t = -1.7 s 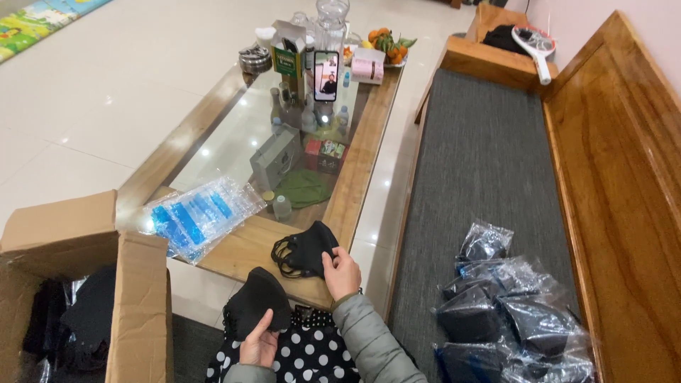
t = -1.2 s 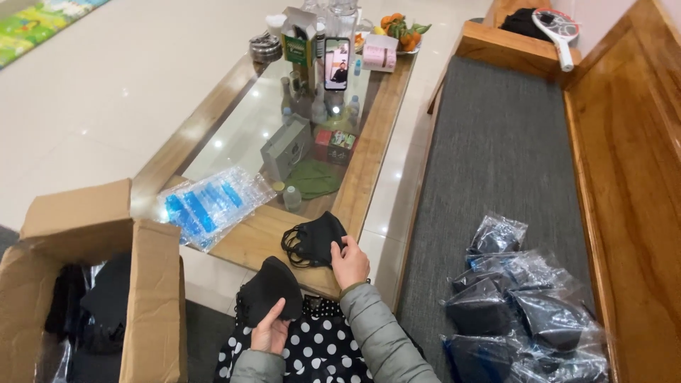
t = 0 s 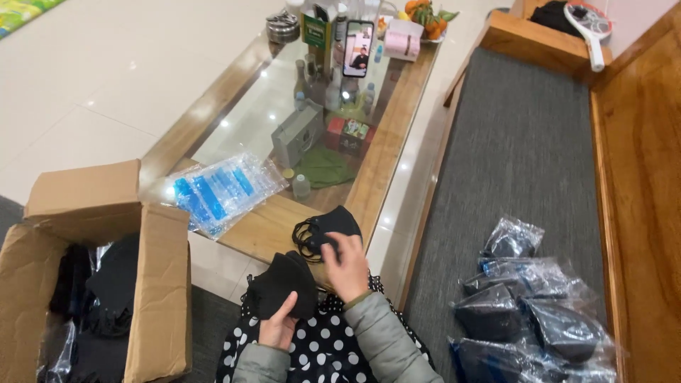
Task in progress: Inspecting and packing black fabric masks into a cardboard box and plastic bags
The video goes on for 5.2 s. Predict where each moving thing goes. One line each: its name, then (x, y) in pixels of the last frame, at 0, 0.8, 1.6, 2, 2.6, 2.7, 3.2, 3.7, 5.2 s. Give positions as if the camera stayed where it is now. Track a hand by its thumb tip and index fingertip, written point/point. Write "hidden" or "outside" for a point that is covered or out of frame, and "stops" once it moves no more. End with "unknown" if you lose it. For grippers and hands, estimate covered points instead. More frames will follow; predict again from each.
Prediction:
right hand: (325, 246)/(326, 236) (296, 289)/(296, 275) (345, 239)/(349, 237) (342, 245)/(351, 226) (341, 243)/(348, 228) (341, 243)/(348, 228) (329, 249)/(329, 236) (302, 269)/(301, 260) (348, 243)/(353, 237)

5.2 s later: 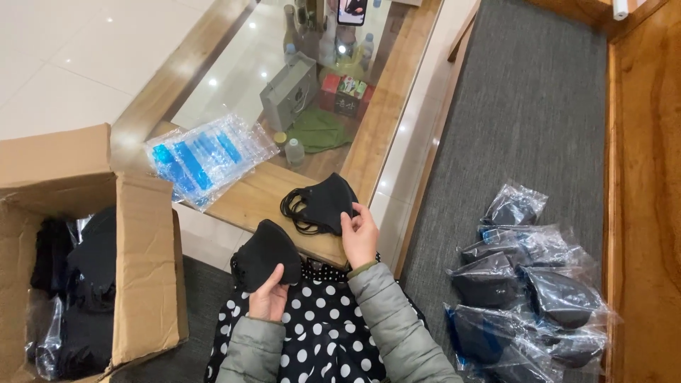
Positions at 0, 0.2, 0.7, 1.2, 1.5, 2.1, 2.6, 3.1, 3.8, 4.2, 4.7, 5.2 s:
left hand: (280, 268)/(274, 252) (282, 268)/(276, 253) (283, 269)/(272, 252) (287, 268)/(272, 248) (296, 270)/(282, 249) (296, 271)/(282, 250) (289, 271)/(275, 248) (281, 269)/(273, 253) (283, 268)/(270, 249) (283, 267)/(269, 248) (294, 271)/(279, 249) (292, 270)/(280, 250)
right hand: (344, 214)/(349, 206) (342, 214)/(357, 194) (340, 216)/(340, 199) (339, 218)/(343, 199) (296, 245)/(296, 219) (292, 251)/(294, 244) (294, 263)/(297, 254) (332, 216)/(338, 212) (338, 217)/(341, 203) (338, 217)/(340, 203) (291, 242)/(293, 218) (291, 251)/(290, 245)

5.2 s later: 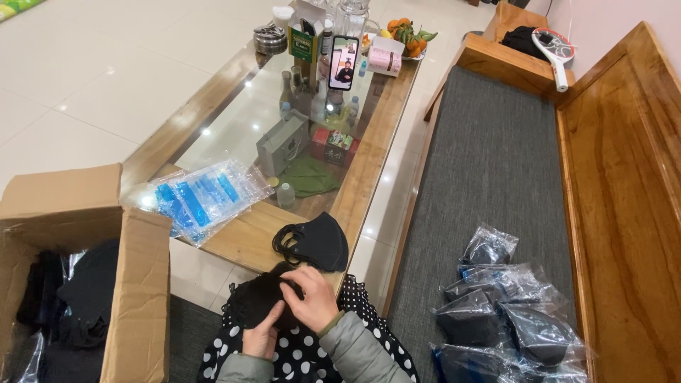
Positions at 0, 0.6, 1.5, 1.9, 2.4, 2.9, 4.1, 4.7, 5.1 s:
black fabric mask: hidden (275, 273) (314, 238) (314, 239) (320, 237) (320, 237) hidden hidden hidden
right hand: (283, 283)/(282, 278) (304, 275)/(299, 266) (330, 254)/(333, 237) (329, 253)/(333, 238) (293, 266)/(292, 250) (282, 279)/(281, 271) (332, 254)/(336, 243) (324, 254)/(328, 238) (323, 256)/(328, 238)

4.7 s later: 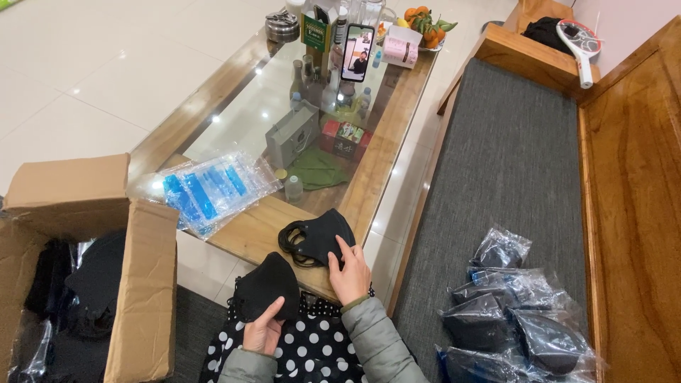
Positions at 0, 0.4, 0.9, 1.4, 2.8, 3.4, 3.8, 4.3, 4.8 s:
left hand: (282, 301)/(277, 287) (280, 299)/(274, 286) (291, 303)/(277, 284) (292, 305)/(279, 283) (282, 301)/(278, 289) (282, 300)/(280, 290) (280, 297)/(283, 292) (286, 301)/(283, 290) (294, 307)/(291, 295)
right hand: (331, 253)/(336, 236) (331, 254)/(337, 236) (304, 270)/(309, 247) (290, 282)/(290, 277) (340, 252)/(346, 233) (338, 252)/(338, 239) (338, 253)/(338, 239) (305, 264)/(305, 245) (290, 277)/(287, 266)

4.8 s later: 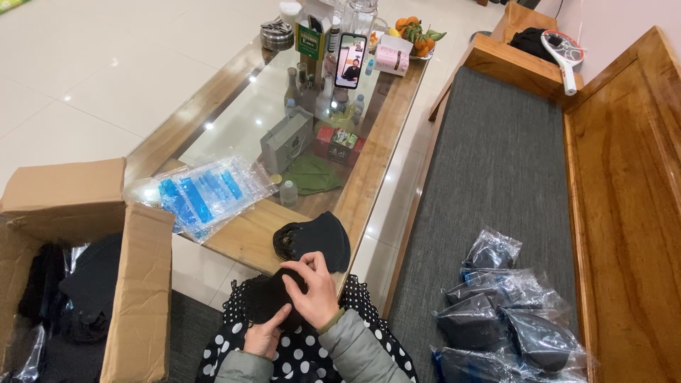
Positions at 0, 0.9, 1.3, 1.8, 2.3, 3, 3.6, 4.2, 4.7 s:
stack of black fabric masks: (267, 297) (261, 293) (257, 290) (259, 291) (260, 291) (266, 296) (258, 292) stops
black fabric mask: hidden (283, 266) (317, 239) (317, 237) (316, 238) (326, 236) (326, 236) (326, 236) hidden
left hand: (289, 308)/(286, 296) (274, 304)/(260, 282) (271, 303)/(256, 283) (273, 301)/(264, 286) (272, 299)/(271, 290) (286, 307)/(270, 286) (275, 299)/(266, 283) (271, 301)/(274, 304) (273, 302)/(274, 298)
right hand: (285, 276)/(282, 266) (308, 268)/(306, 261) (331, 252)/(338, 241) (330, 253)/(331, 239) (331, 253)/(331, 239) (286, 275)/(281, 260) (284, 300)/(285, 294) (318, 254)/(318, 251) (329, 253)/(333, 241)

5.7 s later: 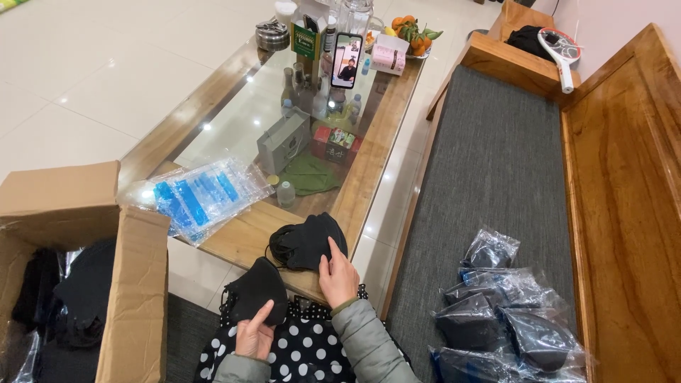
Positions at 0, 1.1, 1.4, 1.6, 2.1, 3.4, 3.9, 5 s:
black fabric mask: hidden hidden hidden hidden (284, 259) (305, 242) stops
left hand: (272, 304)/(272, 301) (283, 309)/(280, 300) (278, 308)/(272, 291) (269, 301)/(270, 297) (266, 301)/(278, 295) (277, 297)/(288, 294) (276, 304)/(280, 299) (279, 303)/(285, 299)
right hand: (324, 257)/(329, 237) (278, 285)/(275, 266) (277, 291)/(279, 285) (275, 303)/(274, 293) (306, 268)/(306, 261) (325, 254)/(329, 238) (327, 254)/(329, 238) (292, 288)/(292, 288)

